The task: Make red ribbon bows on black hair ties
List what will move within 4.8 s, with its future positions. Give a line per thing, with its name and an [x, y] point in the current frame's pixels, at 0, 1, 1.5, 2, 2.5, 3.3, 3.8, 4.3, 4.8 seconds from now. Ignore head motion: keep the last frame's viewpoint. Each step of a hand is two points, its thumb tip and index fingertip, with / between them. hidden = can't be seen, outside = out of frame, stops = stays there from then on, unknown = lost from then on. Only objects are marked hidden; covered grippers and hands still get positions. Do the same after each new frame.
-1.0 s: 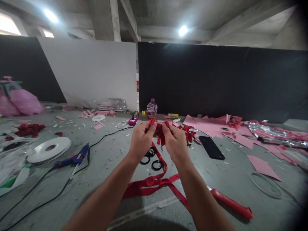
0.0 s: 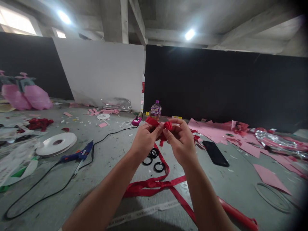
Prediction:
red ribbon bow: [161, 126] [163, 128] [163, 129] [162, 126] [169, 131] [175, 133] [150, 178] [157, 188] [164, 181]
left hand: [166, 123]/[165, 132] [169, 127]/[168, 130] [162, 123]/[162, 129] [166, 123]/[171, 128] [171, 132]/[165, 139] [176, 136]/[178, 140] [157, 188]/[158, 181] [158, 192]/[163, 203] [165, 175]/[165, 178]
right hand: [165, 129]/[169, 122] [167, 128]/[165, 125] [168, 127]/[166, 136] [168, 127]/[165, 124] [174, 125]/[170, 124] [176, 126]/[175, 132] [145, 185]/[149, 192] [163, 192]/[152, 186] [167, 176]/[163, 178]

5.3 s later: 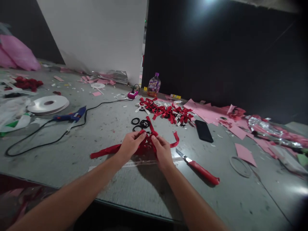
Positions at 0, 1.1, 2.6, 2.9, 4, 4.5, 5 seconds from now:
red ribbon bow: [148, 139] [155, 136] [155, 166] stops
black hair tie: [137, 128] [137, 128] hidden [138, 127] [140, 180] [153, 204] [148, 196]
left hand: [147, 133]/[146, 138] [149, 144]/[151, 143] [150, 133]/[148, 130] [141, 124]/[139, 125] [133, 177]/[134, 183] [77, 124]/[76, 119] unknown
right hand: [153, 136]/[150, 138] [160, 133]/[158, 136] [182, 193]/[180, 192] [198, 174]/[197, 171] [148, 189]/[151, 176] [157, 212]/[156, 203] [149, 206]/[148, 200]

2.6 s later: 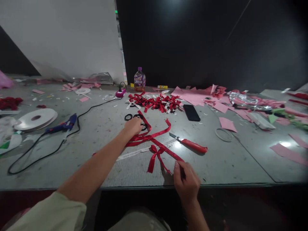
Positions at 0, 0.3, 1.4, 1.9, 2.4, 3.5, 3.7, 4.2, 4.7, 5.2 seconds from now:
black hair tie: hidden [132, 122] [140, 163] [154, 177] [148, 172] [115, 138] stops
blue hot glue gun: [64, 126] [64, 126] [64, 126] [64, 126] hidden [99, 151] stops
left hand: [144, 125]/[142, 123] [133, 119]/[132, 120] [133, 160]/[135, 165] [72, 130]/[69, 126] unknown
right hand: [177, 165]/[175, 164] [187, 148]/[186, 146] [147, 167]/[149, 157] [157, 181]/[156, 176] [150, 178]/[149, 176] [116, 140]/[118, 144] stops

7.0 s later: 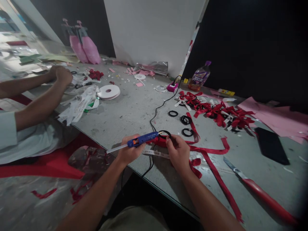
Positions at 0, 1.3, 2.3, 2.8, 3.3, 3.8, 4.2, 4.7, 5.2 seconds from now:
red ribbon bow: [194, 166] [194, 166] [194, 166] [193, 164] [207, 171] [232, 159] [219, 161] [228, 148] [242, 150]
black hair tie: [165, 135] [166, 134] [172, 131] [217, 127] [218, 133] [216, 135] [214, 135] [222, 134] [226, 139]
blue hot glue gun: [142, 139] [141, 137] [129, 107] stops
white printed ribbon strip: [160, 154] [160, 154] [160, 154] [160, 154] [160, 154] [220, 154] [217, 155] [212, 139] [231, 134]
left hand: [144, 142]/[142, 146] [143, 140]/[142, 144] [129, 108]/[128, 105] [182, 157]/[183, 153] [195, 167]/[195, 167] [219, 161]/[222, 159] [201, 156]/[212, 158] [204, 145]/[208, 143] [223, 144]/[226, 146]
right hand: [168, 138]/[166, 137] [171, 139]/[166, 133] [174, 133]/[171, 133] [219, 129]/[216, 128] [221, 137]/[216, 136] [218, 140]/[213, 138] [220, 139]/[211, 141] [226, 139]/[221, 137] [230, 144]/[227, 139]

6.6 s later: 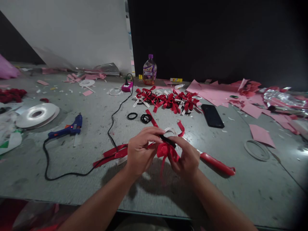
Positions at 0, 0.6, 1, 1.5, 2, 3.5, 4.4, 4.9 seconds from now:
red ribbon bow: [166, 151] [165, 147] [172, 138] [163, 136] [165, 137] [166, 137] [171, 135] [186, 126]
black hair tie: [167, 140] [164, 140] [161, 136] [163, 138] [165, 140] hidden [164, 135] [183, 125]
left hand: [166, 144]/[165, 145] [166, 144]/[160, 137] [167, 140]/[167, 133] [159, 133]/[158, 134] [162, 135]/[162, 138] [165, 140]/[166, 136] [162, 136]/[158, 128] [96, 192]/[92, 185]
right hand: [169, 150]/[169, 138] [172, 147]/[169, 139] [169, 142]/[168, 140] [170, 136]/[169, 134] [172, 133]/[171, 133] [168, 134]/[166, 135] [170, 132]/[170, 132] [188, 118]/[188, 123]

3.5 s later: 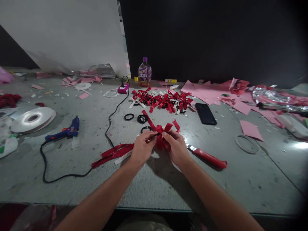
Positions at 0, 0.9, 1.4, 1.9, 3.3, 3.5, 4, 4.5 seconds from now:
red ribbon bow: [161, 135] [165, 132] [180, 124] hidden hidden hidden hidden hidden
black hair tie: hidden [159, 133] [177, 123] hidden hidden hidden hidden hidden
black hair tie: [142, 119] [142, 119] [142, 119] [142, 119] [142, 119] [131, 134] [218, 122] [207, 122]
left hand: [160, 137]/[161, 134] [157, 134]/[154, 127] [95, 191]/[91, 184] [88, 190]/[90, 186] [83, 183]/[82, 173] [108, 145]/[124, 135] [230, 116]/[215, 135] [214, 112]/[194, 132]
right hand: [162, 132]/[161, 133] [165, 130]/[165, 130] [181, 116]/[181, 121] unknown

